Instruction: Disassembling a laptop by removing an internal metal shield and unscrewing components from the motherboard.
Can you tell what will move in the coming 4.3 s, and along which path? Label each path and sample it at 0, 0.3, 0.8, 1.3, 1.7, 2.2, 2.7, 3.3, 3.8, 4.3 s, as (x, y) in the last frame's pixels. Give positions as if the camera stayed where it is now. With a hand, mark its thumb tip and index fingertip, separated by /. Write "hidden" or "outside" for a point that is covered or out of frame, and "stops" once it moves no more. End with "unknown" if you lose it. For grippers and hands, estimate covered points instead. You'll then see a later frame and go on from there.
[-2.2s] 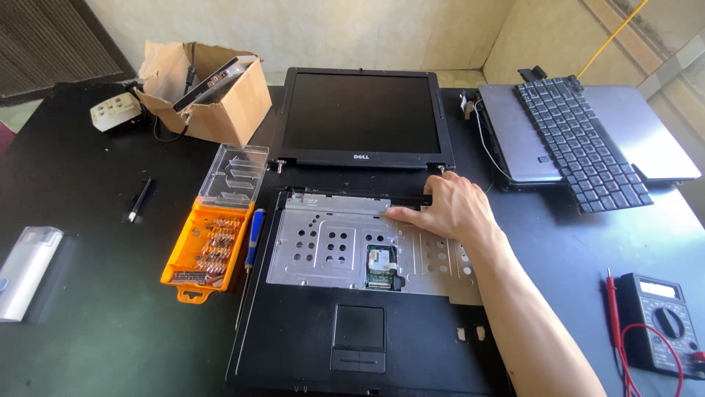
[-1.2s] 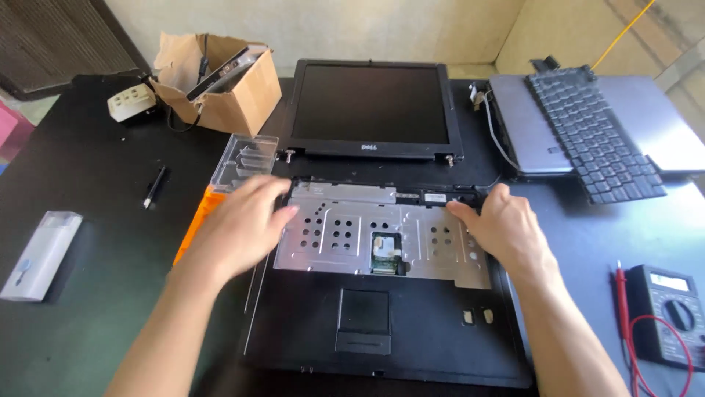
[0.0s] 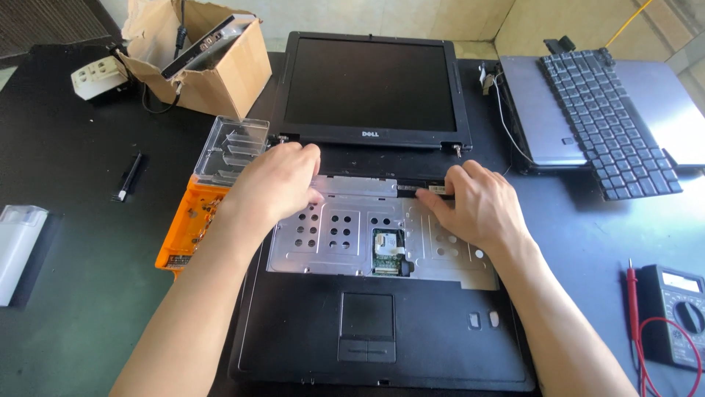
perforated metal shield plate: (340, 218) (341, 220) (335, 218) (337, 187) (373, 160) (368, 158) (151, 0) (232, 24) outside hidden
left hand: (318, 202)/(309, 180) (311, 199)/(304, 180) (300, 173)/(299, 174) (314, 143)/(316, 132) (333, 156)/(328, 142) (328, 119)/(321, 130) outside outside/(232, 8) outside outside
right hand: (421, 197)/(452, 196) (400, 246)/(410, 237) (372, 259)/(377, 243) (410, 178)/(412, 150) (447, 165)/(449, 161) (428, 162)/(433, 177) (405, 175)/(415, 170) (392, 199)/(418, 171) (391, 201)/(418, 180) (389, 204)/(405, 173)

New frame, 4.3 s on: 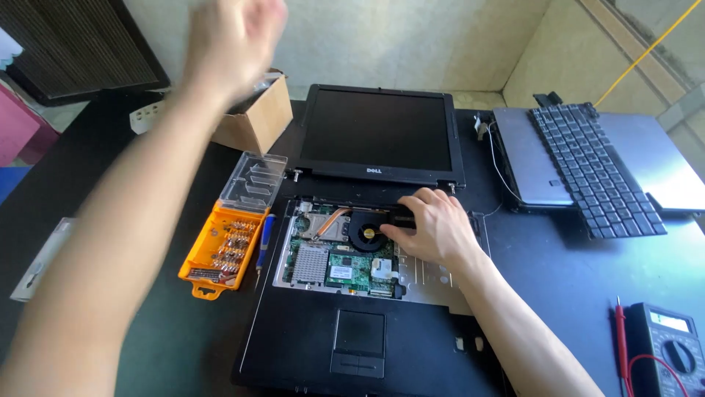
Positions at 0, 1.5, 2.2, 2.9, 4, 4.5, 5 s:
black opened laptop base: (369, 292) (376, 296) (392, 232) (391, 237) (378, 291) stops
blue-handled screwdriver: (264, 243) (264, 243) (264, 243) (264, 243) (264, 243) (257, 234) (252, 227)
left hand: (272, 24)/(281, 29) (337, 198)/(333, 192) (300, 174)/(266, 137) (295, 161)/(277, 143) (334, 198)/(326, 185) (280, 219)/(277, 224) (267, 229)/(276, 202)
right hand: (385, 229)/(401, 204) (443, 178)/(456, 200) (570, 182)/(596, 184) (564, 208)/(594, 173) (426, 242)/(442, 192) (416, 224)/(435, 208) (390, 223)/(406, 204)

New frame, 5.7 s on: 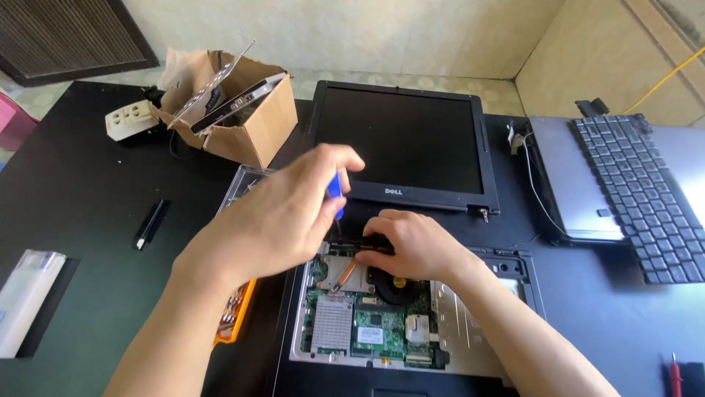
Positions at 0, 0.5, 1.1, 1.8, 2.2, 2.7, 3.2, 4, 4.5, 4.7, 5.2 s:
blue-handled screwdriver: (335, 194) (351, 185) (348, 182) (352, 178) (353, 179) (355, 192) (359, 188) (344, 182) (349, 189) (348, 189) (345, 192)
left hand: (339, 203)/(350, 168) (341, 207)/(355, 177) (348, 197)/(335, 169) (349, 205)/(339, 178) (350, 204)/(340, 177) (344, 218)/(355, 191) (366, 214)/(350, 186) (351, 211)/(342, 182) (350, 214)/(348, 189) (348, 214)/(346, 190) (339, 216)/(339, 190)
right hand: (359, 260)/(368, 238) (365, 262)/(370, 241) (384, 268)/(398, 244) (420, 269)/(451, 252) stops

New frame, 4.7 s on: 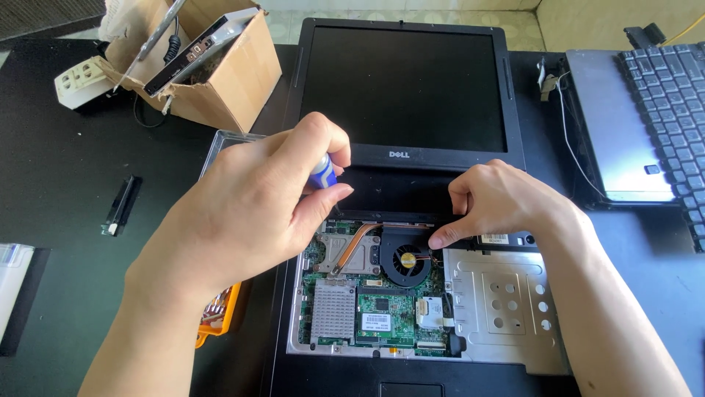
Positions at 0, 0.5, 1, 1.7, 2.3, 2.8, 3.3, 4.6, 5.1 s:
blue-handled screwdriver: (324, 174) (316, 178) (324, 169) (328, 180) (326, 166) (335, 174) (330, 171) (334, 170) (338, 164)
left hand: (340, 194)/(334, 164) (328, 196)/(325, 164) (343, 191)/(327, 157) (328, 168)/(358, 134) (344, 175)/(348, 129) (367, 193)/(360, 155) (369, 184)/(357, 135) (362, 185)/(344, 151) (371, 199)/(347, 138)
right hand: (429, 243)/(469, 225) (430, 245)/(469, 225) (430, 244)/(466, 224) (324, 188)/(334, 188) (320, 200)/(328, 159) (326, 215)/(338, 175) (323, 208)/(342, 174) (321, 199)/(333, 174) (332, 190)/(338, 183)

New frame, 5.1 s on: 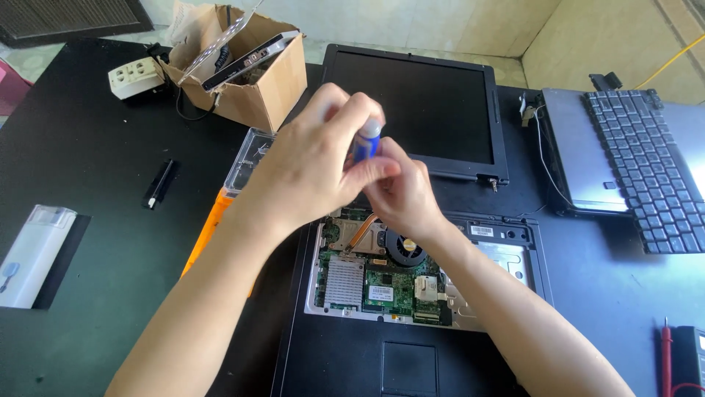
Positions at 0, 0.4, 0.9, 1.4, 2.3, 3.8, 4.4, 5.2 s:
blue-handled screwdriver: (367, 147) (343, 133) (337, 132) (250, 78) (403, 160) (413, 164) (393, 147) (389, 138)
left hand: (393, 171)/(380, 123) (350, 133)/(358, 103) (340, 130)/(349, 99) (260, 66)/(256, 34) (406, 166)/(423, 144) (416, 164)/(430, 143) (400, 146)/(405, 118) (388, 139)/(394, 85)
right hand: (357, 171)/(361, 166) (352, 209)/(349, 185) (342, 200)/(343, 196) (264, 181)/(274, 178) (452, 181)/(437, 188) (441, 190)/(435, 185) (400, 239)/(384, 205) (408, 222)/(459, 232)

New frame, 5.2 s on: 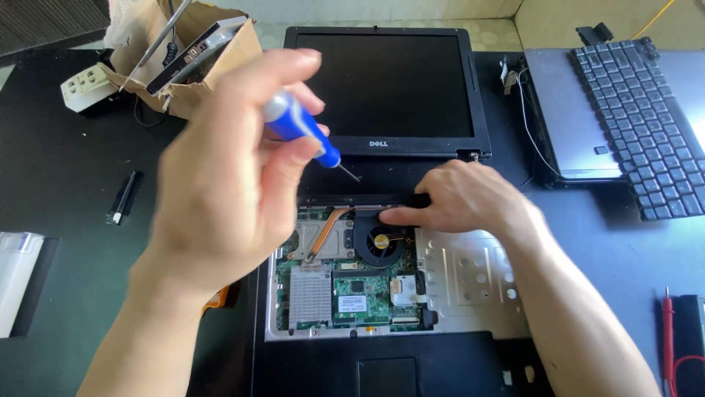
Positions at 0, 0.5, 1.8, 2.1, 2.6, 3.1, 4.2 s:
black opened laptop base: (399, 325) (414, 325) (408, 327) (407, 326) (395, 309) stops
blue-handled screwdriver: (305, 132) (338, 200) hidden hidden (326, 139) (346, 153) (357, 156)
left hand: (305, 134)/(299, 71) (249, 226)/(230, 178) (352, 247)/(340, 230) (342, 212)/(385, 194) (366, 163)/(323, 120) (377, 170)/(349, 133) (358, 134)/(387, 108)
right hand: (383, 217)/(440, 224) (429, 204)/(488, 195) (417, 205)/(478, 200) (413, 203)/(462, 192) (387, 198)/(447, 210) (356, 191)/(372, 184) (360, 165)/(370, 176)

